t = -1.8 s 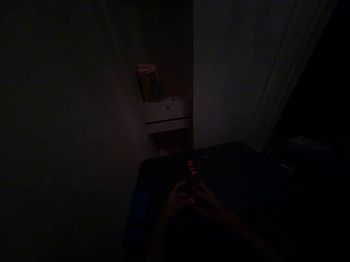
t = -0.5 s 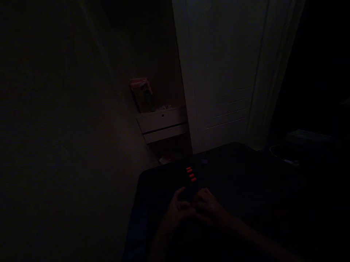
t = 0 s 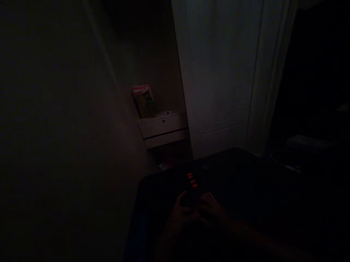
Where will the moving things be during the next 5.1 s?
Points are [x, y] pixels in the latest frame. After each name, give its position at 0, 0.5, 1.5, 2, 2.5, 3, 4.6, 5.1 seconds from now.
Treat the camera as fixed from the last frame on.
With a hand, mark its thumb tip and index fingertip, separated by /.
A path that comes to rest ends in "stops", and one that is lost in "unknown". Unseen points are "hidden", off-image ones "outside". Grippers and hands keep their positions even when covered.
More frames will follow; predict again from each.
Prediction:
left hand: [198, 214]/[184, 192] [189, 173]/[181, 167] unknown
right hand: [197, 214]/[194, 212] [201, 197]/[196, 194] unknown

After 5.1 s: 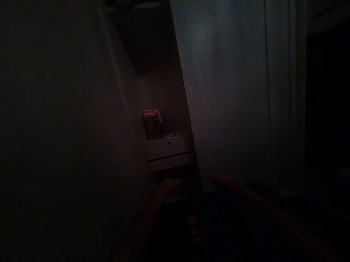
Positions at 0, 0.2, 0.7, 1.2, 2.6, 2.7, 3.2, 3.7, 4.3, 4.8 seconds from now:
left hand: [178, 185]/[179, 183] [175, 184]/[178, 183] outside outside outside outside outside outside outside outside
right hand: [213, 180]/[213, 183] [207, 189]/[208, 196] outside outside outside outside outside outside outside outside

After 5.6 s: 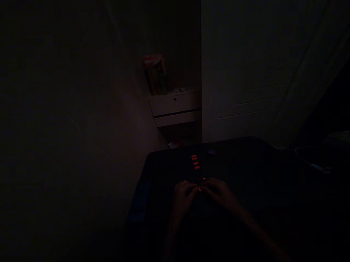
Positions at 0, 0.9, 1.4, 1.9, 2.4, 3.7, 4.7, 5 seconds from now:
left hand: [197, 189]/[199, 187] [199, 188]/[201, 189] [194, 184]/[198, 184] [194, 185]/[198, 186] [199, 189]/[200, 191] [201, 191]/[203, 189] [194, 197]/[203, 190] [194, 199]/[204, 191]
right hand: [202, 187]/[199, 188] [202, 187]/[198, 189] [202, 188]/[197, 187] [204, 192]/[198, 190] [203, 191]/[198, 188] [205, 194]/[198, 191] stops

